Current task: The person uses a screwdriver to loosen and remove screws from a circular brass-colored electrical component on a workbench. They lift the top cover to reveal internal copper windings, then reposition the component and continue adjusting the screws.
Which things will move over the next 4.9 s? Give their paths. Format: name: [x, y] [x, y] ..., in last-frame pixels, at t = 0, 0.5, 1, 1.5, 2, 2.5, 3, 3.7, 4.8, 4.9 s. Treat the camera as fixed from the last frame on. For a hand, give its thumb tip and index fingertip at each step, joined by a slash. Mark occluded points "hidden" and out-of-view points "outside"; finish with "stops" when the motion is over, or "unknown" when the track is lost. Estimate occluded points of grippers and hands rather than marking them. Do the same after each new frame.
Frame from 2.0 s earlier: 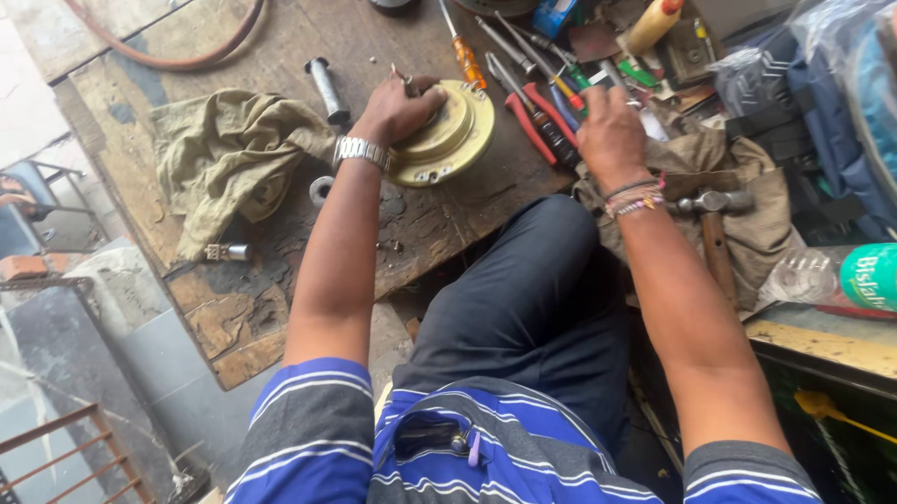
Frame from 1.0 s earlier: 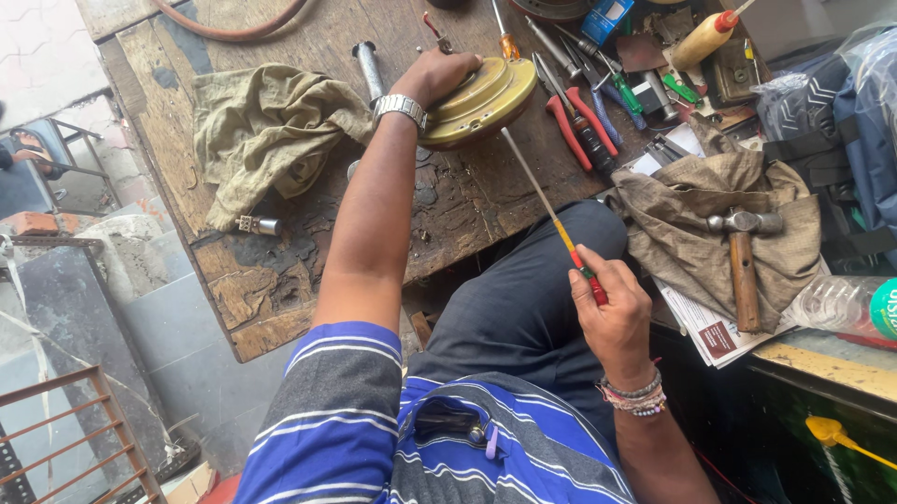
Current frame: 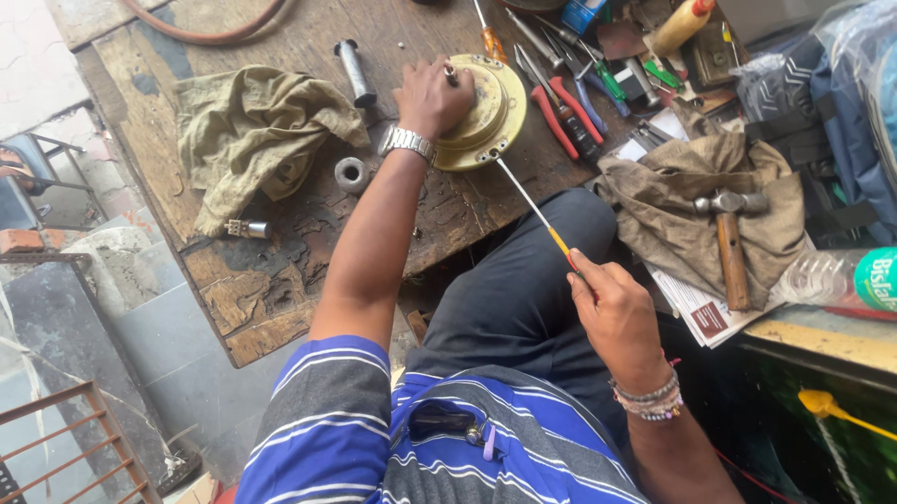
round brass-colored fan motor housing: [472, 112] [433, 95] [413, 100] [418, 104] [442, 107] [445, 111] [429, 124] [427, 88] [410, 83] [414, 94]
long screwdriver with red and yellow handle: [549, 230] [509, 211] [532, 181] [572, 74] [575, 92] stops
ball-peen hammer with wooden handle: [729, 239] [729, 239] [729, 239] [729, 239] [741, 225] [583, 125] [514, 106] [446, 212] [550, 197] [629, 208]
left hand: [464, 72]/[443, 56] [427, 59]/[402, 48] [404, 63]/[382, 50] [414, 74]/[395, 45] [431, 81]/[419, 45] [416, 73]/[422, 52] [395, 87]/[400, 70] [379, 68]/[388, 58] [376, 77]/[396, 81] [381, 82]/[398, 84]
right hand: [569, 279]/[572, 252] [536, 265]/[537, 236] [553, 233]/[564, 208] [598, 138]/[608, 113] [723, 249]/[756, 220] [576, 166]/[567, 158] [530, 124]/[530, 123] [458, 222]/[471, 186] [549, 220]/[564, 192] [619, 225]/[644, 205]

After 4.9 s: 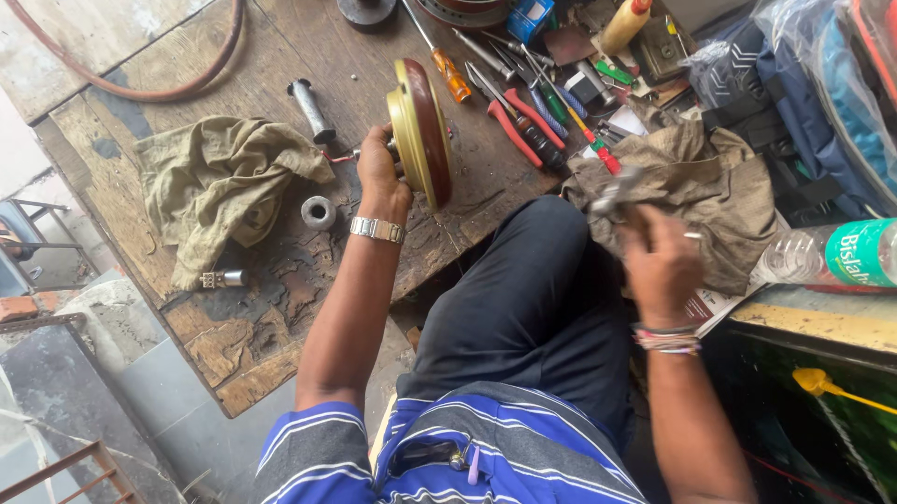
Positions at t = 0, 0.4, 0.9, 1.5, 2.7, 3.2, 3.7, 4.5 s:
round brass-colored fan motor housing: [419, 134] [471, 155] [484, 200] [468, 205] [377, 175] [411, 135] [434, 149] [376, 121]
ball-peen hammer with wooden handle: [631, 216] [694, 229] stops
small green-handled screwdriver: [548, 97] [548, 97] [548, 97] [548, 97] [548, 97] [548, 97] [533, 92] [451, 160]
left hand: [388, 128]/[403, 128] [436, 121]/[442, 97] [430, 120]/[438, 170] [437, 124]/[439, 177] [387, 173]/[347, 99] [438, 150]/[382, 59] [464, 157]/[407, 79] [346, 83]/[328, 53]
right hand: [623, 229]/[643, 209] [608, 189]/[586, 164] [492, 148]/[459, 136] [450, 156]/[429, 159] [385, 207]/[397, 108] [410, 173]/[434, 68] [539, 110]/[548, 95] [453, 169]/[455, 130]

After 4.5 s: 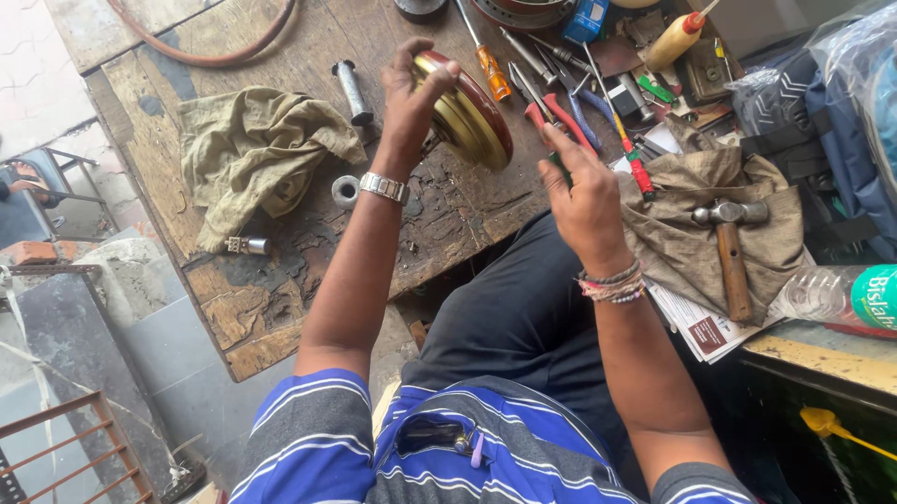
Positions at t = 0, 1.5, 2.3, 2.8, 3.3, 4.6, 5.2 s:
round brass-colored fan motor housing: [464, 112] [495, 144] [455, 73] [449, 80] [517, 158] [504, 122] [506, 113]
small green-handled screwdriver: [555, 151] [540, 171] [526, 158] [536, 131] [553, 141] stops
left hand: [449, 75]/[430, 45] [509, 125]/[472, 76] [413, 10]/[420, 15] [409, 21]/[411, 29] [535, 130]/[509, 130] [517, 95]/[505, 75] [521, 91]/[492, 46]
right hand: [542, 162]/[549, 128] [536, 184]/[532, 163] [518, 164]/[519, 141] [535, 133]/[532, 121] [551, 140]/[556, 123] [541, 161]/[542, 132] [548, 160]/[548, 135]

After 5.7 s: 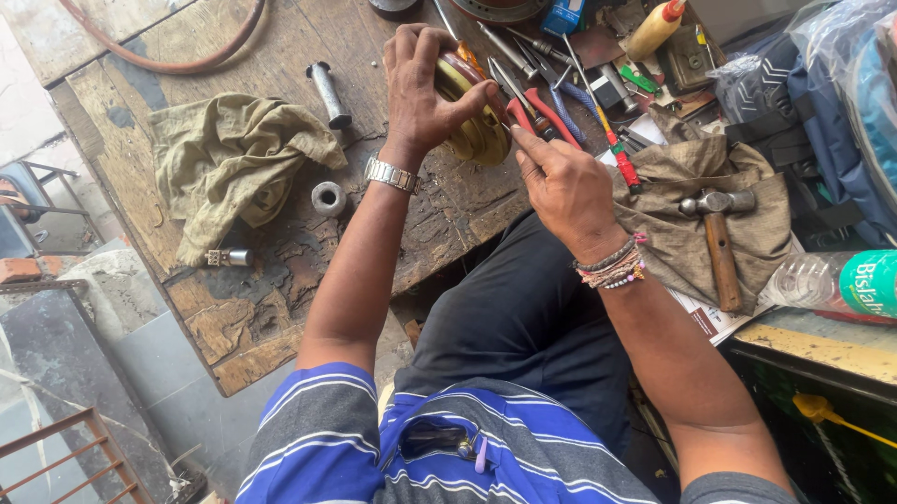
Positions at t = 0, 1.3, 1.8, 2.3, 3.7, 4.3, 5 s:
round brass-colored fan motor housing: [472, 112] [464, 117] [457, 98] [464, 95] [455, 99] [466, 92] [455, 123]
small green-handled screwdriver: [517, 139] [515, 136] [528, 149] [521, 141] [509, 128] [518, 134] [516, 163]
left hand: [490, 89]/[451, 46] [483, 96]/[445, 56] [465, 65]/[432, 41] [472, 63]/[441, 37] [469, 73]/[435, 43] [493, 61]/[455, 21] [472, 107]/[429, 55]
right hand: [518, 155]/[516, 128] [511, 140]/[504, 139] [518, 153]/[522, 132] [511, 149]/[511, 124] [517, 147]/[508, 124] [512, 140]/[516, 125] [515, 166]/[515, 158]

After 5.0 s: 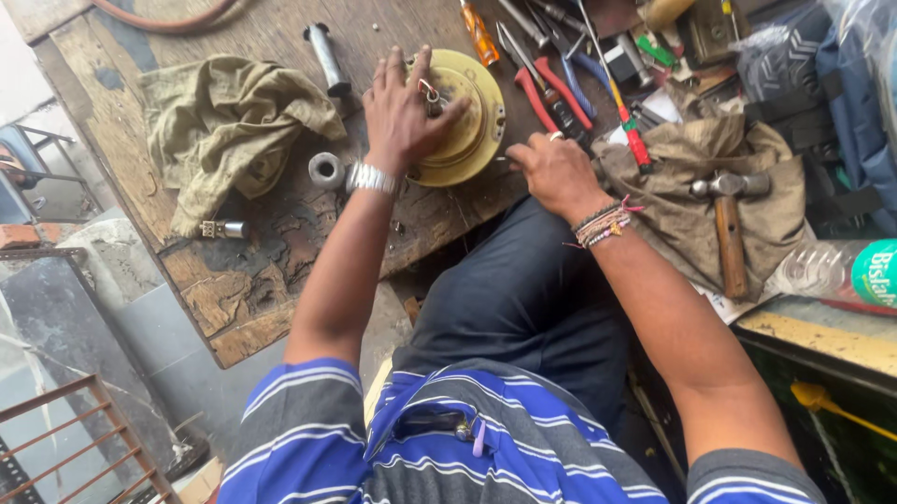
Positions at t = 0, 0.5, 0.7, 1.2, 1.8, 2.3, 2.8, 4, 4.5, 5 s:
round brass-colored fan motor housing: [448, 118] [442, 98] [440, 99] [440, 100] [438, 88] [437, 92] [437, 98] [442, 100] stops
long screwdriver with red and yellow handle: [614, 90] [614, 90] [614, 90] [606, 95] [565, 213] [518, 218] [513, 220] [495, 232] [499, 242] [491, 241]
small green-handled screwdriver: [513, 161] [495, 145] [508, 138] [520, 132] stops
left hand: [466, 102]/[421, 42] [449, 74]/[428, 40] [441, 71]/[421, 44] [440, 70]/[417, 49] [439, 54]/[418, 31] [439, 61]/[414, 37] [438, 68]/[426, 41] stops
right hand: [512, 166]/[511, 157] [492, 145]/[503, 143] [499, 153]/[506, 125] [624, 147]/[634, 125] [595, 253]/[600, 231] [544, 257]/[552, 234] [538, 259]/[543, 228] [521, 248]/[501, 237] [527, 258]/[522, 236] [532, 262]/[529, 230]

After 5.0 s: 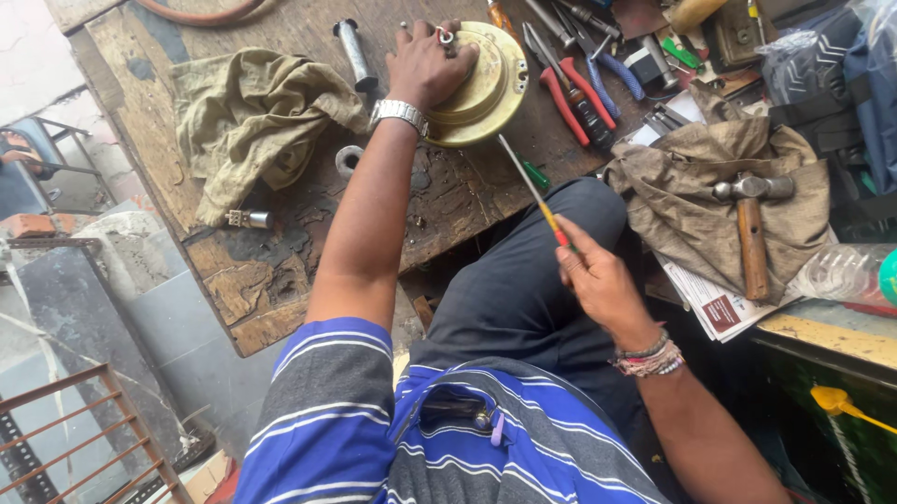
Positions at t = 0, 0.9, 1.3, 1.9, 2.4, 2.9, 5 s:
round brass-colored fan motor housing: [469, 83] [478, 85] [485, 77] [485, 72] [485, 72] [478, 76] [466, 95]
long screwdriver with red and yellow handle: [542, 206] [632, 149] [656, 60] [656, 60] [656, 60] [656, 60] hidden
small green-handled screwdriver: [530, 169] [530, 169] [529, 163] [518, 160] [513, 159] [489, 152] [481, 160]
left hand: [469, 50]/[455, 22] [477, 48]/[443, 20] [490, 33]/outside [480, 38]/[453, 19] [476, 35]/[448, 18] [468, 39]/[444, 31] [471, 60]/[446, 56]
right hand: [562, 247]/[559, 214] [641, 143]/[625, 123] [526, 172]/[535, 157] [509, 169]/[512, 145] [503, 155]/[507, 142] [487, 162]/[493, 148] [479, 157]/[478, 156]

